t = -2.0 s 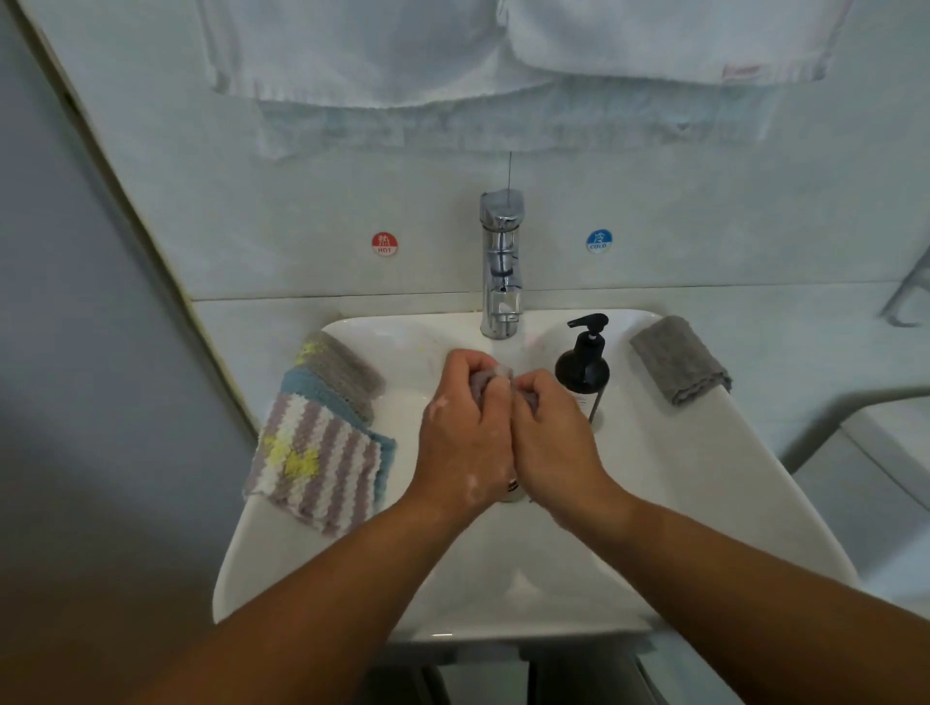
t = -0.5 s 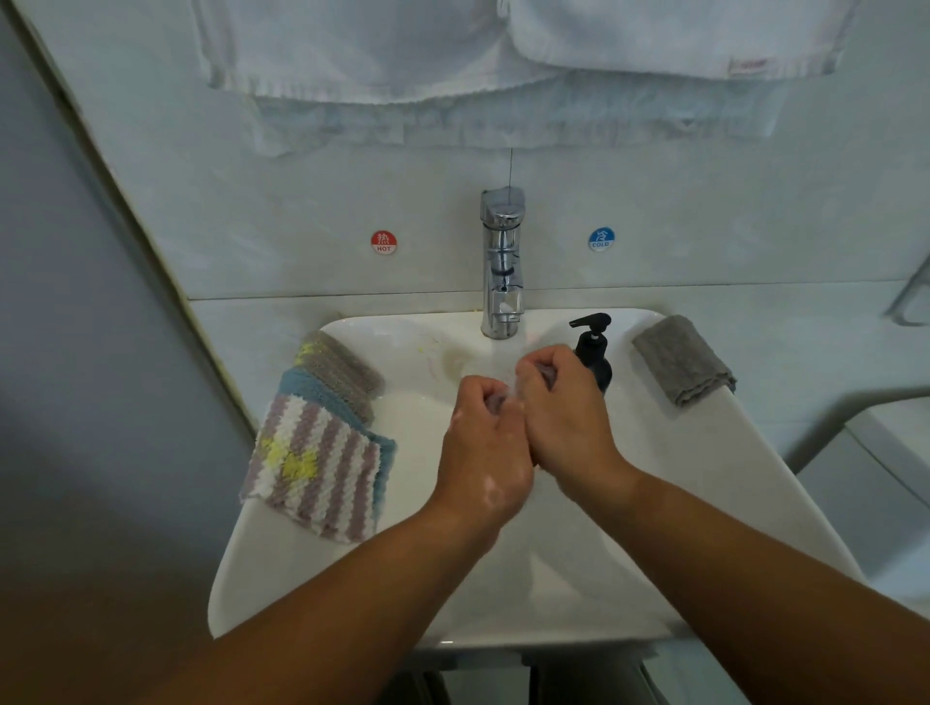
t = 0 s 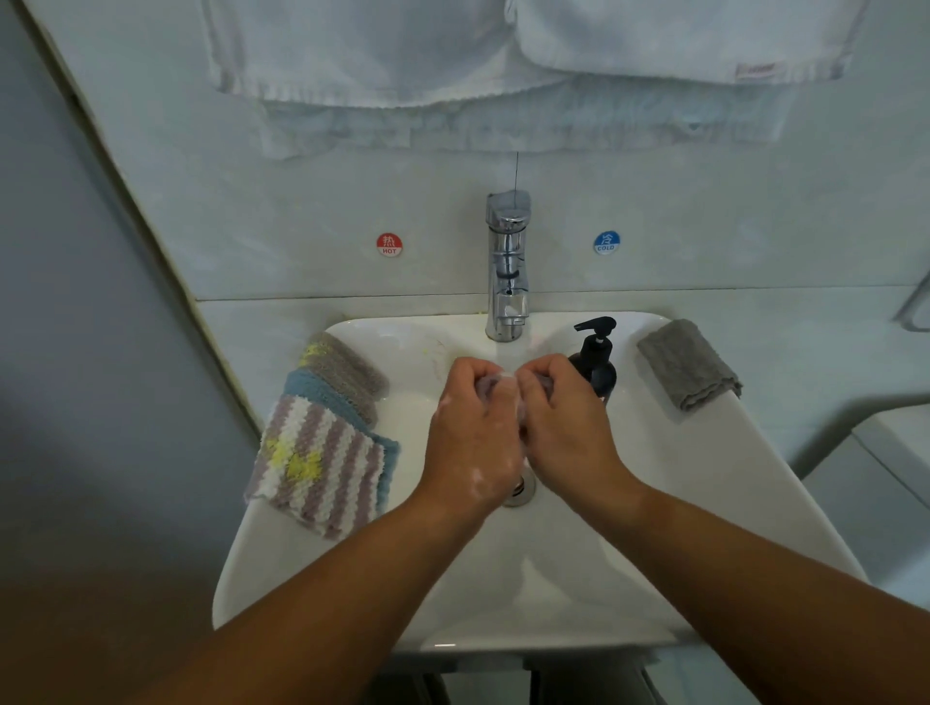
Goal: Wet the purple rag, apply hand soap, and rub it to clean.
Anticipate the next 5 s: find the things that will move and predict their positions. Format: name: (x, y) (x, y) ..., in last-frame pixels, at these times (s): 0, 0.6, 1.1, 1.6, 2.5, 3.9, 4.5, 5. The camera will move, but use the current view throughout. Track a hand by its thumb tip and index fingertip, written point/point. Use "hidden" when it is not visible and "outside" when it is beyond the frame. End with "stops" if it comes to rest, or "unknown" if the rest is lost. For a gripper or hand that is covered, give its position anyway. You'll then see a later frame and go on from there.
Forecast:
left hand: (494, 366)/(503, 368) (495, 377)/(504, 384) (505, 375)/(515, 379) (487, 355)/(492, 355) (488, 370)/(488, 369) (511, 375)/(520, 382) (489, 363)/(492, 357) (489, 370)/(491, 369)
right hand: (523, 370)/(514, 371) (509, 373)/(504, 372) (531, 367)/(526, 366) (517, 387)/(512, 388) (496, 388)/(491, 386) (532, 369)/(527, 367) (511, 387)/(504, 390) (505, 379)/(498, 379)

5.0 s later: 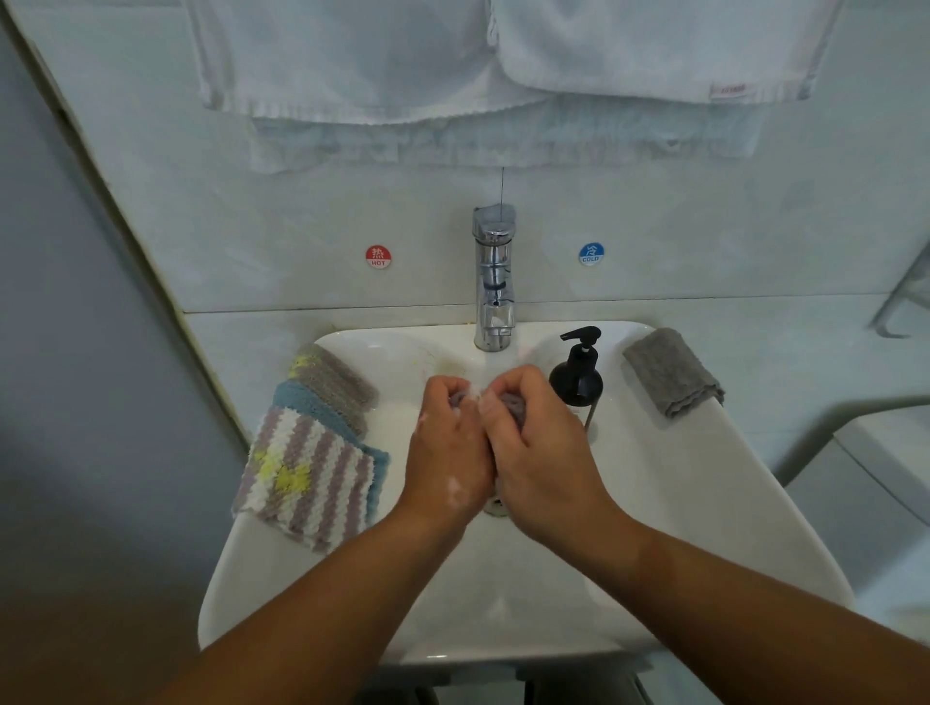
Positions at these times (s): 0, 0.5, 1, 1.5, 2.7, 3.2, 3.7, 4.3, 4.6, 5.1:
purple rag: (497, 406) (513, 402) (513, 406) (504, 409) (507, 426) (485, 450) (487, 449) (505, 450) (495, 438) (497, 435)
left hand: (477, 381)/(479, 379) (497, 389)/(503, 391) (493, 388)/(503, 386) (489, 381)/(496, 383) (497, 410)/(502, 409) (422, 418)/(422, 413) (406, 430)/(406, 409) (489, 457)/(496, 385) (466, 408)/(457, 376) (465, 379)/(466, 344)
right hand: (492, 389)/(485, 389) (514, 371)/(509, 369) (520, 367)/(515, 367) (514, 393)/(507, 392) (508, 383)/(504, 383) (545, 420)/(539, 392) (553, 416)/(549, 389) (473, 424)/(499, 377) (505, 407)/(509, 366) (510, 378)/(500, 380)

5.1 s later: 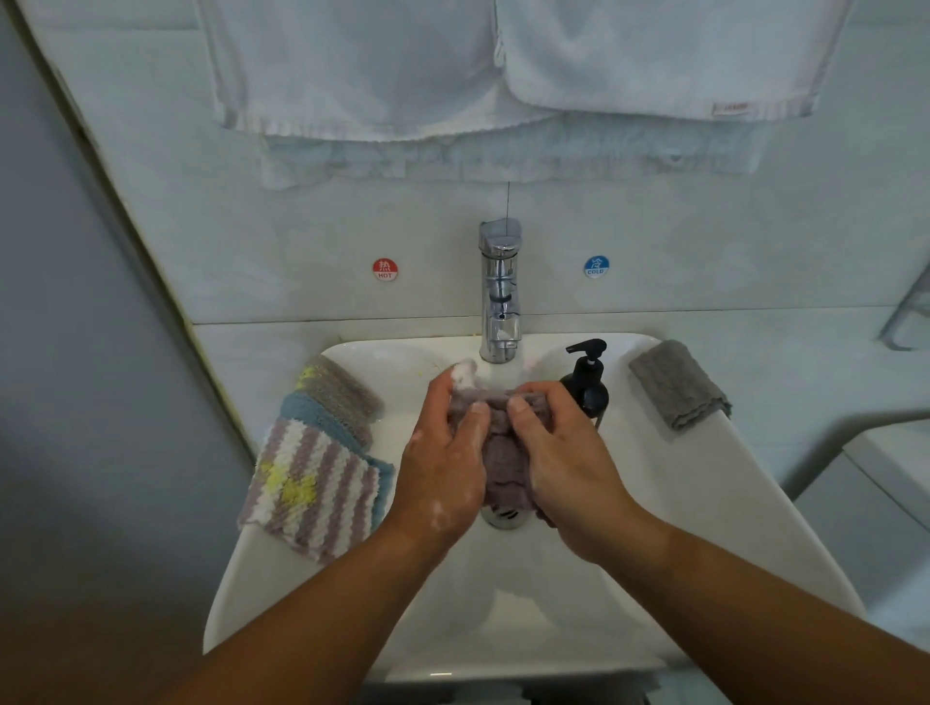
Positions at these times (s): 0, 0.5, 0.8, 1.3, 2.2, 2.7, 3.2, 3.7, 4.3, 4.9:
purple rag: (503, 448) (493, 449) (510, 437) (494, 437) (509, 424) (509, 423) (489, 418) (481, 429) (474, 440) (501, 432)
left hand: (471, 392)/(473, 357) (466, 386)/(468, 391) (489, 394)/(498, 399) (465, 385)/(475, 388) (492, 418)/(504, 414) (491, 415)/(507, 413) (480, 393)/(486, 389) (473, 407)/(478, 401) (461, 407)/(465, 403) (493, 424)/(497, 419)
right hand: (516, 391)/(506, 393) (495, 408)/(490, 424) (517, 404)/(508, 422) (502, 414)/(494, 432) (519, 396)/(508, 397) (519, 392)/(506, 400) (501, 405)/(490, 427) (494, 414)/(489, 439) (475, 420)/(476, 432) (512, 401)/(504, 405)

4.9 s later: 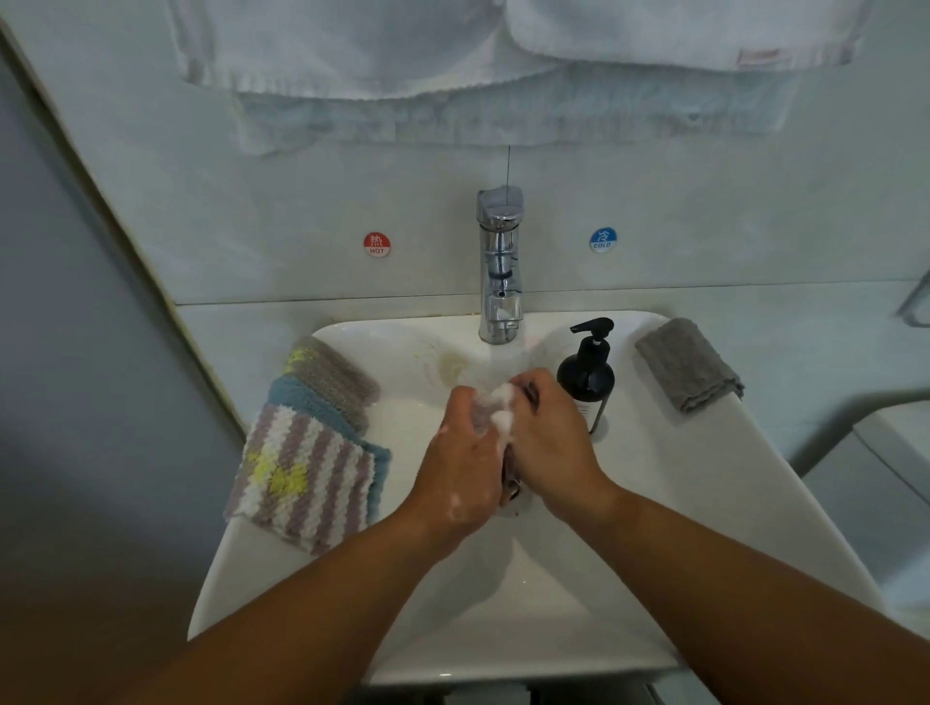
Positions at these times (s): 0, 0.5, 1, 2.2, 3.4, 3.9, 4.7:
left hand: (492, 409)/(496, 403) (496, 419)/(498, 410) (487, 401)/(495, 400) (489, 410)/(500, 397) (483, 412)/(495, 401) (490, 398)/(499, 389) (485, 393)/(501, 383)
right hand: (513, 385)/(504, 388) (511, 393)/(505, 401) (512, 390)/(502, 400) (512, 379)/(499, 376) (509, 380)/(499, 379) (516, 375)/(504, 372) (516, 366)/(508, 372)

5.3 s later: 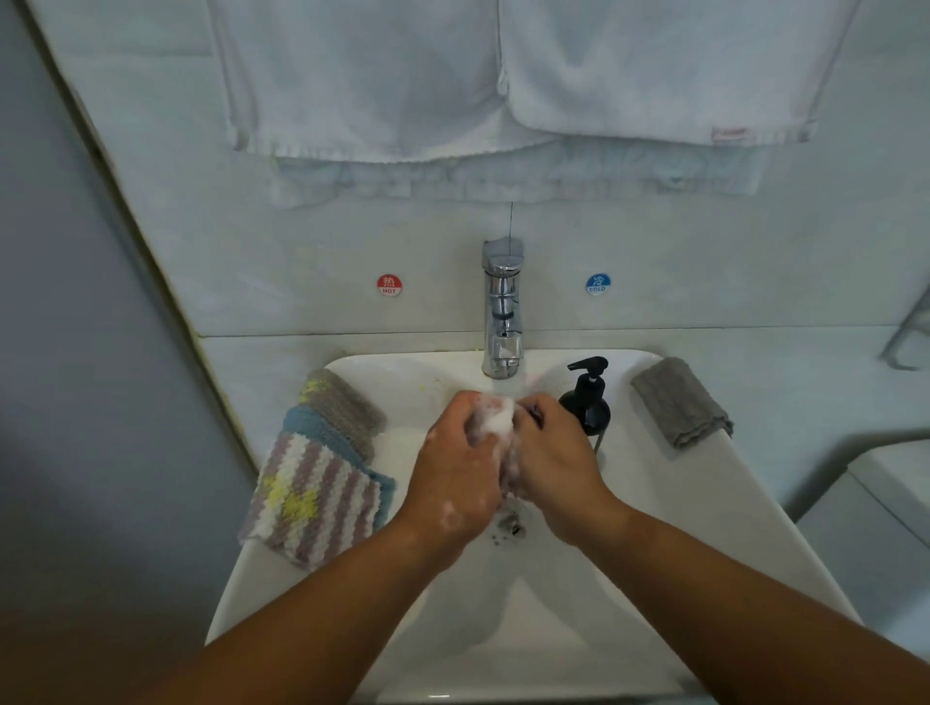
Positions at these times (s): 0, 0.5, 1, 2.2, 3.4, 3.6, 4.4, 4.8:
purple rag: (503, 435) (490, 447) (483, 446) (484, 446) (500, 473) (496, 478) (500, 444) (491, 454)
left hand: (486, 425)/(507, 404) (478, 421)/(490, 410) (472, 424)/(477, 410) (466, 429)/(478, 409) (489, 436)/(488, 398) (510, 450)/(490, 409) (478, 403)/(485, 404) (474, 418)/(487, 430)
right hand: (515, 400)/(502, 413) (507, 435)/(502, 455) (494, 438)/(494, 448) (493, 448)/(493, 462) (521, 428)/(519, 436) (480, 431)/(474, 414) (511, 402)/(500, 415) (496, 417)/(496, 439)

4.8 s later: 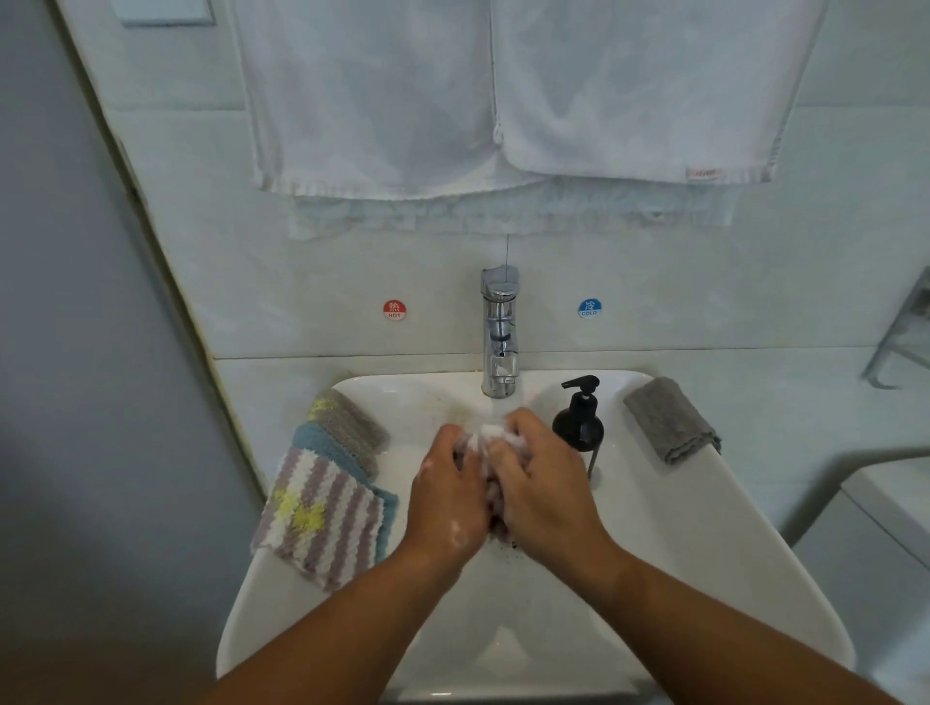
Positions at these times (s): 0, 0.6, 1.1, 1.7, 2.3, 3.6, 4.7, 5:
purple rag: (490, 465) (497, 457) (486, 460) (510, 465) (489, 469) (488, 466) (515, 472) (496, 472)
left hand: (474, 432)/(486, 443) (479, 426)/(492, 429) (463, 431)/(475, 427) (493, 447)/(502, 458) (472, 422)/(472, 418) (464, 432)/(475, 425) (500, 458)/(510, 466) (482, 438)/(486, 439)
right hand: (494, 430)/(494, 449) (513, 441)/(503, 442) (500, 453)/(493, 461) (529, 431)/(516, 444) (505, 448)/(498, 465) (503, 448)/(494, 467) (531, 428)/(522, 429) (504, 442)/(499, 447)

